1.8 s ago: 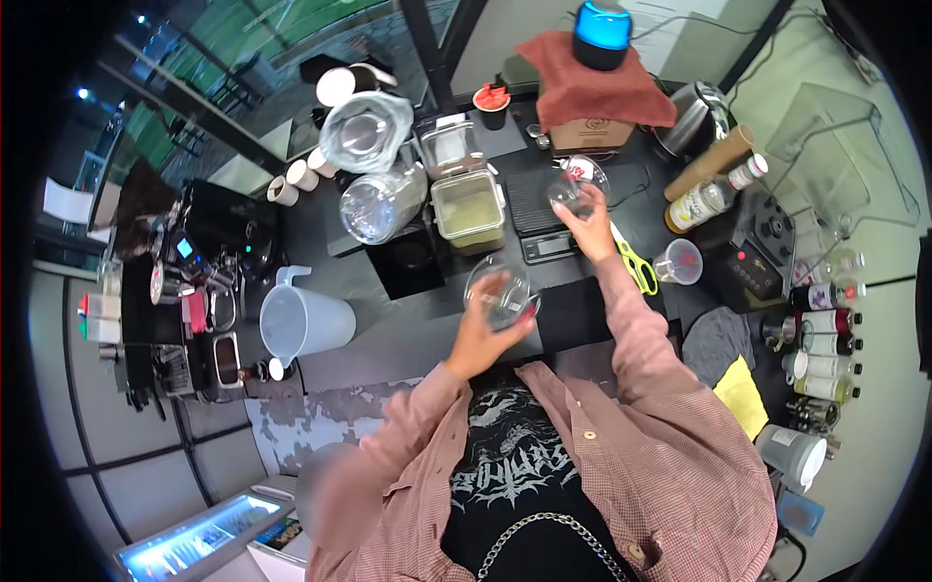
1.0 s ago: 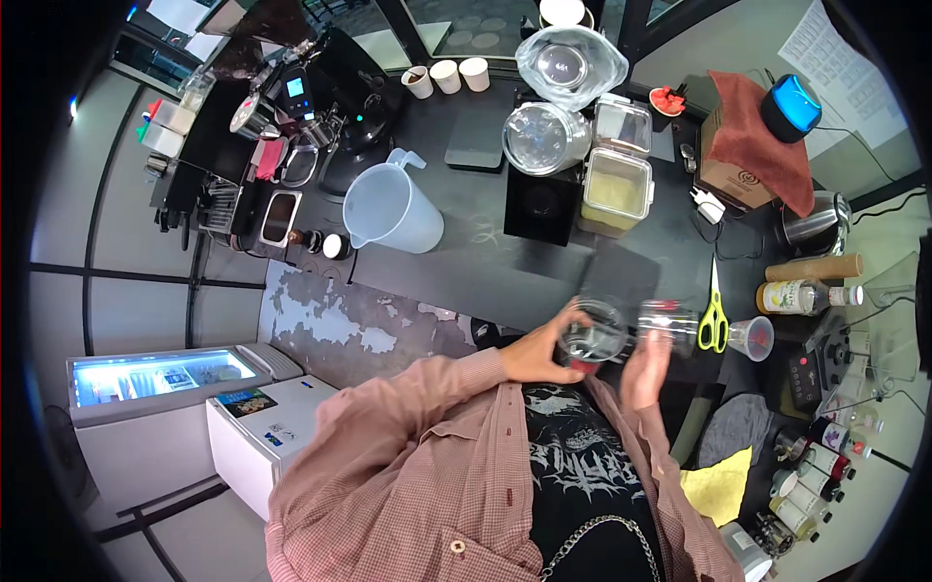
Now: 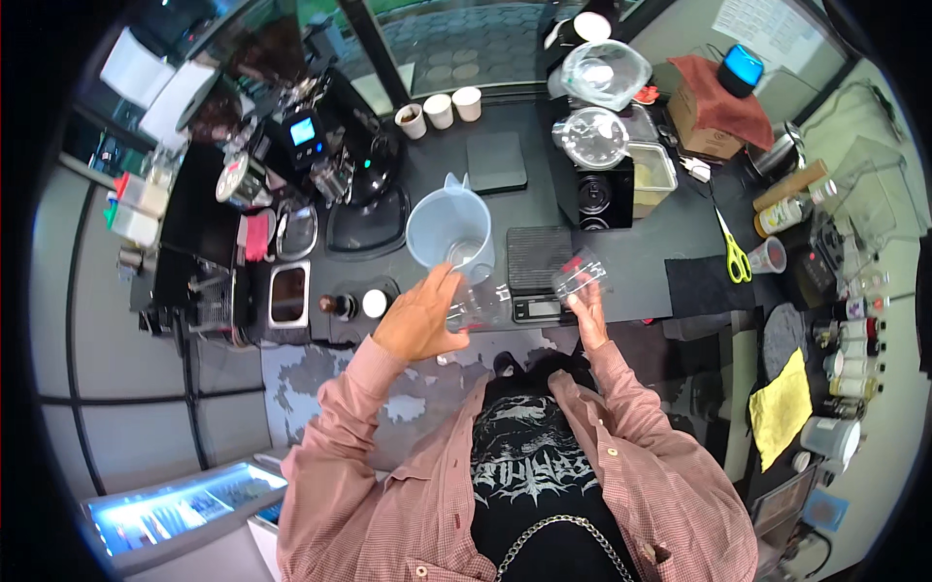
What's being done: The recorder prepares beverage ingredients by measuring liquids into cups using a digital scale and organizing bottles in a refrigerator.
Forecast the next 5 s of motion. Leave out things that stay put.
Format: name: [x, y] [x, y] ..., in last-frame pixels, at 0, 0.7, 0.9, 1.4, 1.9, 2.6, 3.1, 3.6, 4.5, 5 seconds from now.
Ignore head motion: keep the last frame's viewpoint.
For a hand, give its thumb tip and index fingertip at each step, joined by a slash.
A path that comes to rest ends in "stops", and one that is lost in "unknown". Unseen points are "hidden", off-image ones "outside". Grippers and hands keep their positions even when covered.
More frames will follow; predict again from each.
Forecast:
clear plastic cup with red logo: [578, 276] [507, 240] stops
clear plastic cup with red logo: [475, 301] [359, 327] [337, 307] [359, 234] [449, 206] [464, 213] stops
black digital scale with display: [540, 274] [492, 259] stops
translucent plastic pitcher: [449, 230] [359, 259] [334, 240] [325, 172] [264, 285] [263, 302] [267, 305] [352, 152] [689, 154] [699, 170]
left hand: [459, 337]/[456, 283] [361, 366]/[338, 305] [348, 348]/[314, 288] [377, 274]/[330, 225] [306, 342]/[266, 328] [301, 359]/[265, 346] [264, 376]/[253, 372] [294, 268]/[269, 265] [703, 179]/[697, 171] [737, 310]/[744, 265]
right hand: [568, 298]/[575, 272] [503, 270]/[528, 224] [515, 279]/[546, 225] [370, 276]/[397, 171] [456, 231]/[453, 172] [475, 242]/[468, 179] [534, 316]/[533, 283] [524, 329]/[524, 289] [714, 357]/[712, 343] [690, 338]/[681, 336]

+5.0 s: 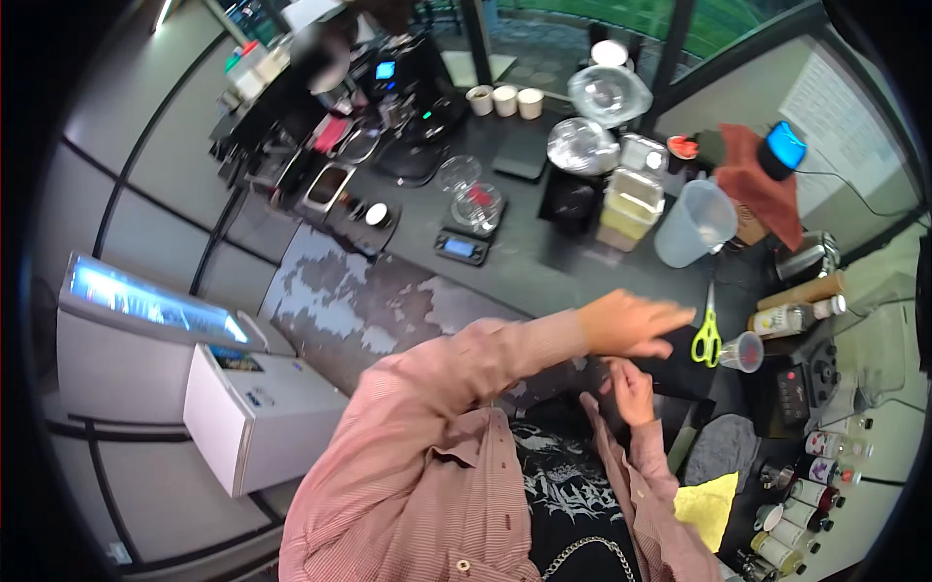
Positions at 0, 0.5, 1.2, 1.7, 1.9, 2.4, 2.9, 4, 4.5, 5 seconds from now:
red-capped squeeze bottle of white liquid: [262, 61] [262, 61] [262, 61] [278, 53] [257, 63] [342, 329] [392, 341] [498, 236] [497, 226] [496, 222]
left hand: [656, 353]/[682, 311] [293, 392]/[280, 367] [225, 320]/[224, 315] [211, 236]/[216, 229] [211, 209]/[219, 200] [293, 289]/[312, 280] [369, 352]/[401, 292] [468, 286]/[498, 255] [465, 275]/[500, 247] [463, 268]/[501, 252]
right hand: [609, 371]/[603, 366] [327, 349]/[324, 335] [261, 65]/[276, 46] [269, 57]/[288, 31] [253, 66]/[273, 36] [332, 321]/[362, 332] [367, 327]/[429, 330] [490, 264]/[526, 238] [493, 252]/[529, 227] [491, 250]/[528, 224]

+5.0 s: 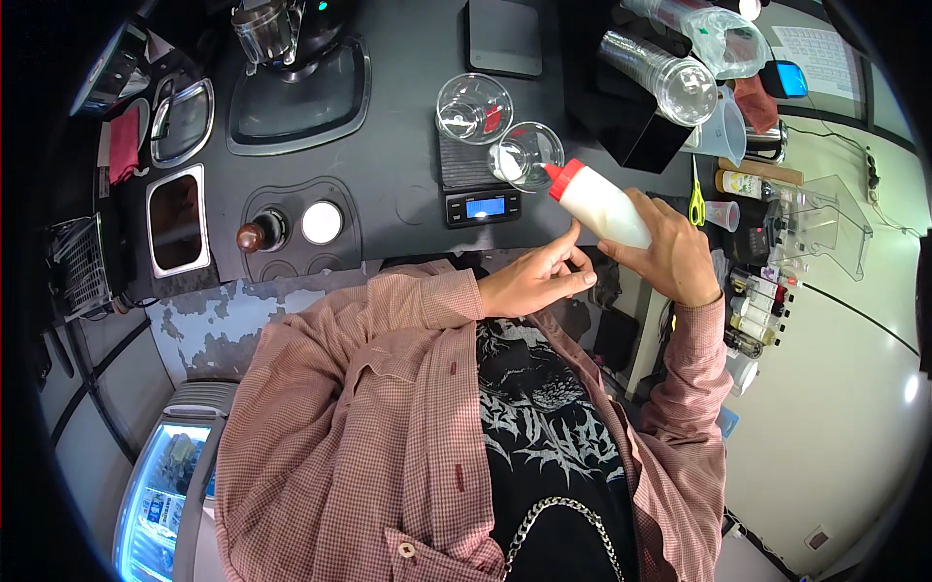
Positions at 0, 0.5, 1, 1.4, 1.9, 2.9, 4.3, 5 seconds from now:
red-capped squeeze bottle of white liquid: [600, 204] [602, 205] [604, 205] [604, 198] [603, 196] [605, 191] [635, 217] [631, 249]
left hand: [589, 280]/[578, 219] [591, 283]/[579, 219] [594, 283]/[580, 217] [594, 279]/[586, 213] [596, 276]/[583, 210] [599, 271]/[585, 206] [530, 281]/[535, 246] [522, 273]/[506, 232]
right hand: [610, 245]/[632, 195] [610, 247]/[634, 196] [612, 247]/[636, 195] [612, 240]/[637, 184] [612, 238]/[635, 184] [615, 233]/[638, 179] [601, 231]/[651, 203] [601, 260]/[650, 237]

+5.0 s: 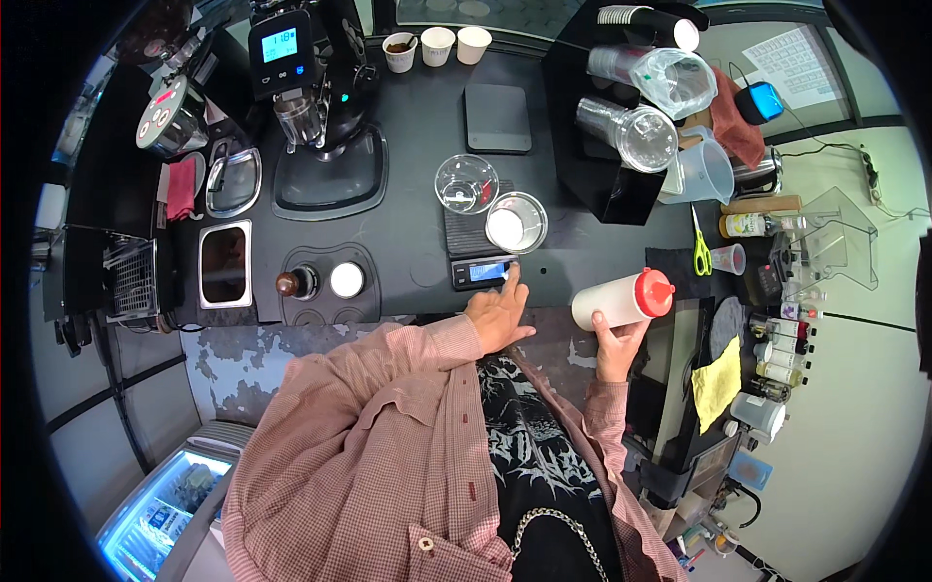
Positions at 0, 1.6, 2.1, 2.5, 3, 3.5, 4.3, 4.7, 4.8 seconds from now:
red-capped squeeze bottle of white liquid: [622, 300] [555, 211] [531, 191] [531, 179] [532, 176] [533, 174] [532, 175] [547, 181] [550, 182]
left hand: [527, 333]/[510, 296] [547, 268]/[502, 207] [534, 235]/[503, 197] [551, 235]/[502, 198] [558, 236]/[508, 192] [560, 232]/[506, 192] [561, 233]/[510, 192] [567, 243]/[505, 201] [569, 246]/[505, 202]
right hand: [594, 313]/[642, 287] [565, 254]/[575, 195] [553, 214]/[552, 164] [557, 202]/[547, 149] [558, 197]/[547, 144] [560, 194]/[546, 141] [558, 198]/[548, 143] [569, 213]/[566, 152] [570, 216]/[570, 155]

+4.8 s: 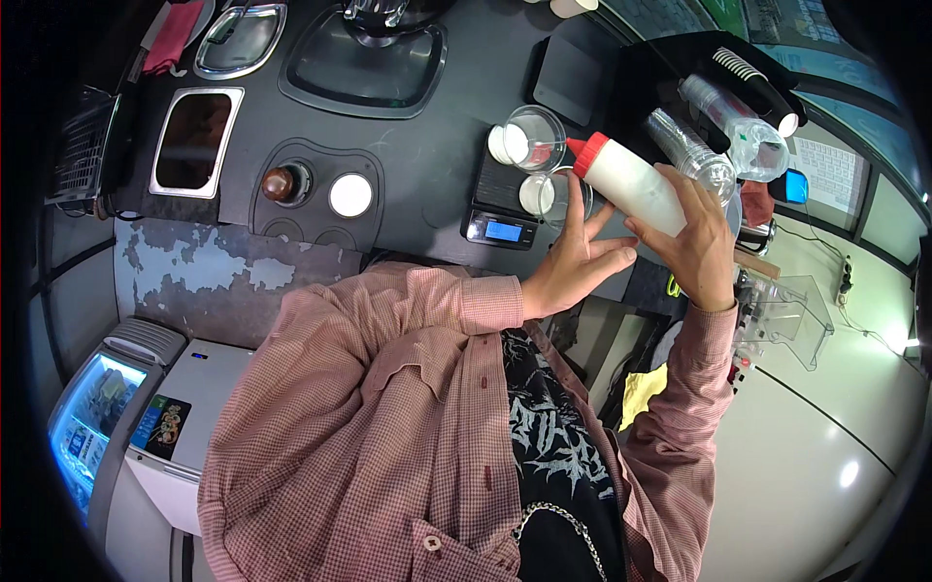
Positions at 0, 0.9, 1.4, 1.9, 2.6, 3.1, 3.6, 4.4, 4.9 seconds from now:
red-capped squeeze bottle of white liquid: [631, 183] [636, 193] [634, 196] [639, 198] [641, 203] [679, 209] [626, 376] [586, 446] hidden
right hand: [635, 223]/[663, 171] [634, 233]/[671, 184] [633, 234]/[670, 184] [634, 239]/[675, 192] [628, 242]/[677, 201] [642, 237]/[700, 220] [614, 393]/[642, 366] [548, 443]/[619, 426] unknown

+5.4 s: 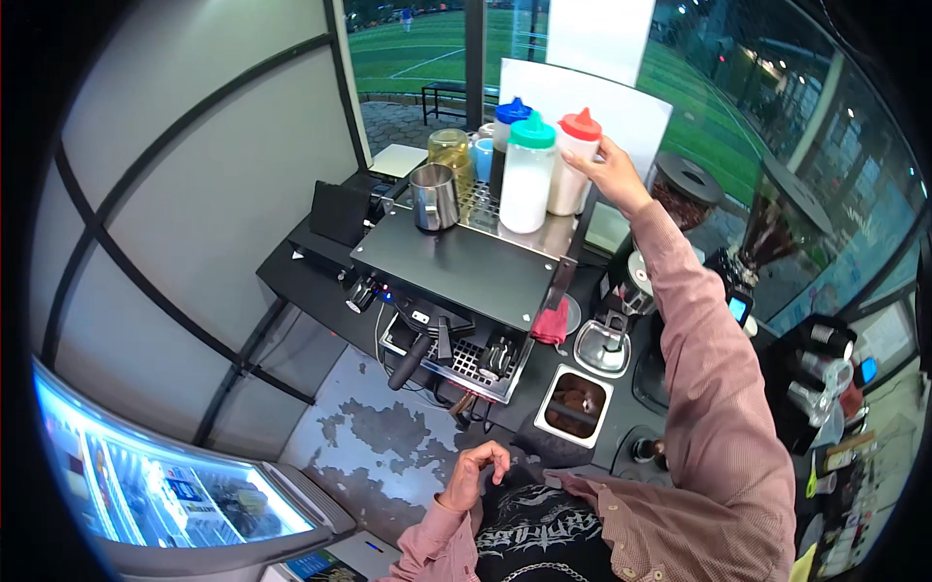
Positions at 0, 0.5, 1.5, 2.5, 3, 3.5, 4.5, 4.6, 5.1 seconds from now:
blue-capped squeeze bottle of dark syrup: [505, 145] [505, 145] outside outside outside [773, 560] [768, 507] [769, 507] [782, 494]
left hand: [463, 461]/[504, 468] [481, 449]/[520, 451] [434, 523]/[486, 497] [710, 513]/[716, 488] [762, 540]/[776, 517] [816, 513]/[821, 505] [759, 486]/[761, 483] [757, 486]/[760, 481] [776, 474]/[775, 474]
right hand: [565, 156]/[575, 137] [608, 113]/[603, 103] [629, 5]/outside outside outside/[748, 574] [777, 565]/[778, 536] [790, 477]/[765, 493] [787, 475]/[765, 493] [791, 461]/[776, 484]

